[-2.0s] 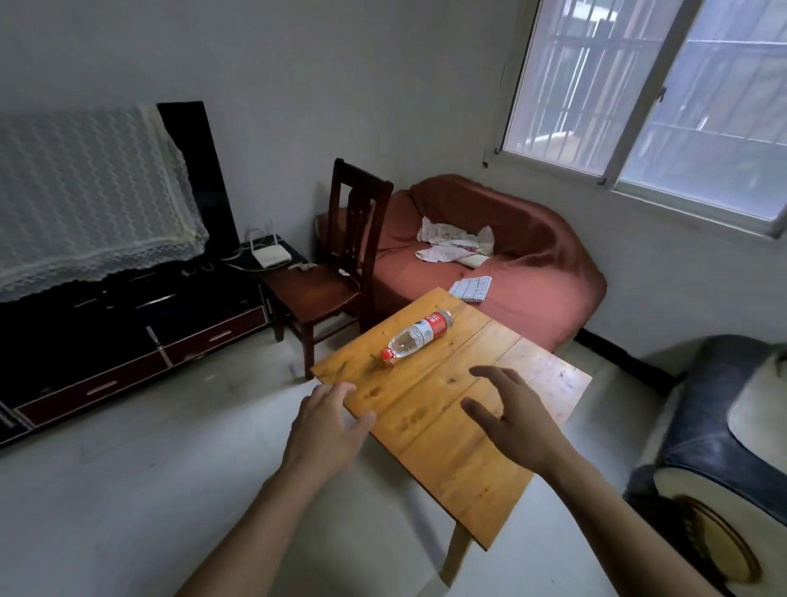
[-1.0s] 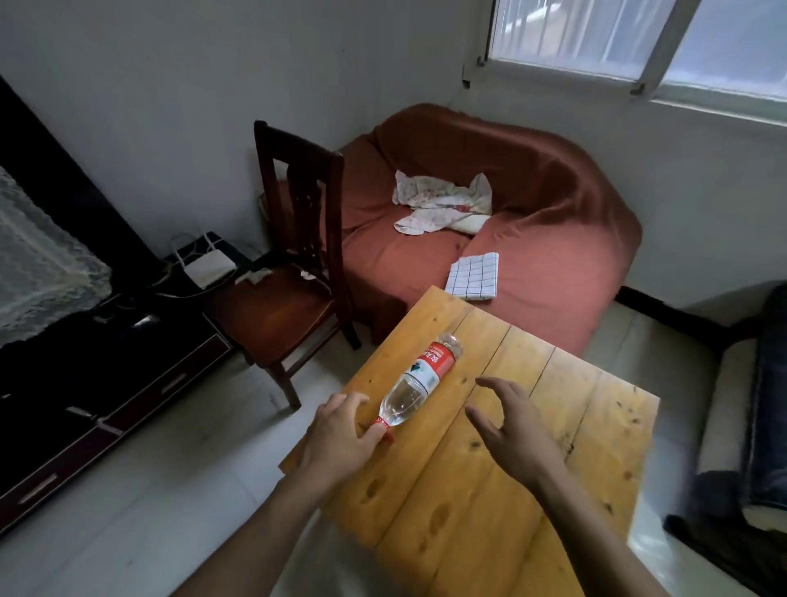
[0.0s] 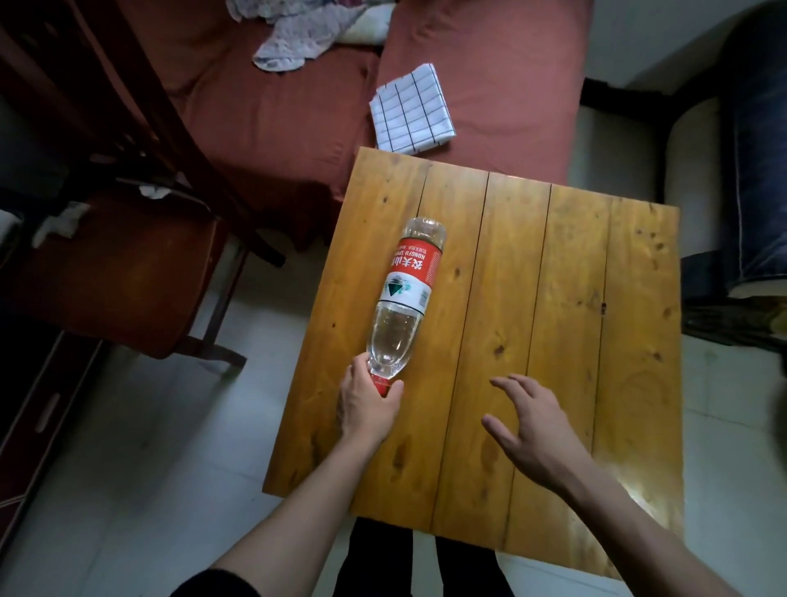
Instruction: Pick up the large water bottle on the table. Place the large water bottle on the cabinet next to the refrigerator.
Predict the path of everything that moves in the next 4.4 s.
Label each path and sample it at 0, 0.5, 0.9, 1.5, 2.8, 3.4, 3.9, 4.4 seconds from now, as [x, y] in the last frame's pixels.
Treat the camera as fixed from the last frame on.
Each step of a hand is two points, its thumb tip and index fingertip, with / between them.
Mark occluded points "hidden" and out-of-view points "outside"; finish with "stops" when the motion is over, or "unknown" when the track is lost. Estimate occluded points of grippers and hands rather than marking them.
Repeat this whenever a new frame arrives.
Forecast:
large clear water bottle with red cap and label: [406, 299] [406, 296] [402, 292] [425, 319] [421, 324] [421, 328] [428, 319] [487, 246]
left hand: [401, 378]/[371, 352] [395, 381]/[374, 366] [388, 358]/[367, 338] [448, 333]/[432, 290] [451, 356]/[400, 298] [439, 362]/[413, 298] [455, 353]/[428, 303] [597, 322]/[545, 222]
right hand: [482, 414]/[492, 371] [494, 431]/[504, 395] [502, 409]/[514, 370] [577, 381]/[589, 341] [514, 375]/[521, 349] [516, 380]/[520, 363] [529, 391]/[535, 371] [643, 376]/[637, 352]

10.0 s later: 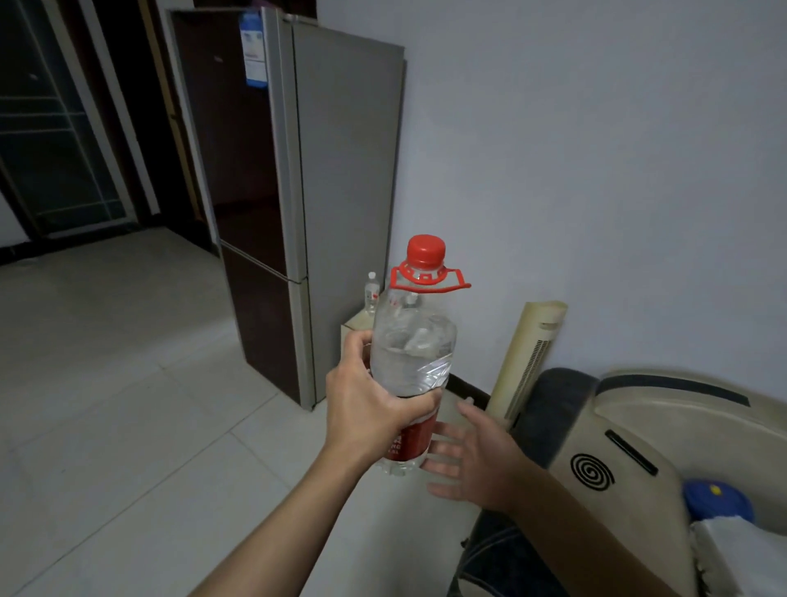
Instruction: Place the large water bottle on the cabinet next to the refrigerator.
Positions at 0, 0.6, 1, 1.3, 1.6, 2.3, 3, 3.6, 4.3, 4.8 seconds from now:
large clear water bottle with red cap and label: [412, 357] [415, 240] [411, 219] [417, 207] [442, 209] [461, 207] [443, 229] [437, 249] [426, 279] [423, 288]
left hand: [440, 395]/[392, 344] [435, 262]/[407, 232] [424, 231]/[404, 213] [426, 216]/[411, 202] [450, 217]/[436, 204] [469, 216]/[456, 201] [453, 230]/[437, 226] [450, 253]/[431, 244] [438, 282]/[420, 274] [433, 291]/[417, 280]
right hand: [452, 404]/[426, 434] [437, 290]/[419, 310] [426, 261]/[415, 282] [437, 249]/[423, 267] [455, 251]/[441, 267] [461, 241]/[449, 253] [461, 241]/[461, 244] [454, 259]/[453, 260] [444, 280]/[444, 277] [438, 286]/[439, 285]

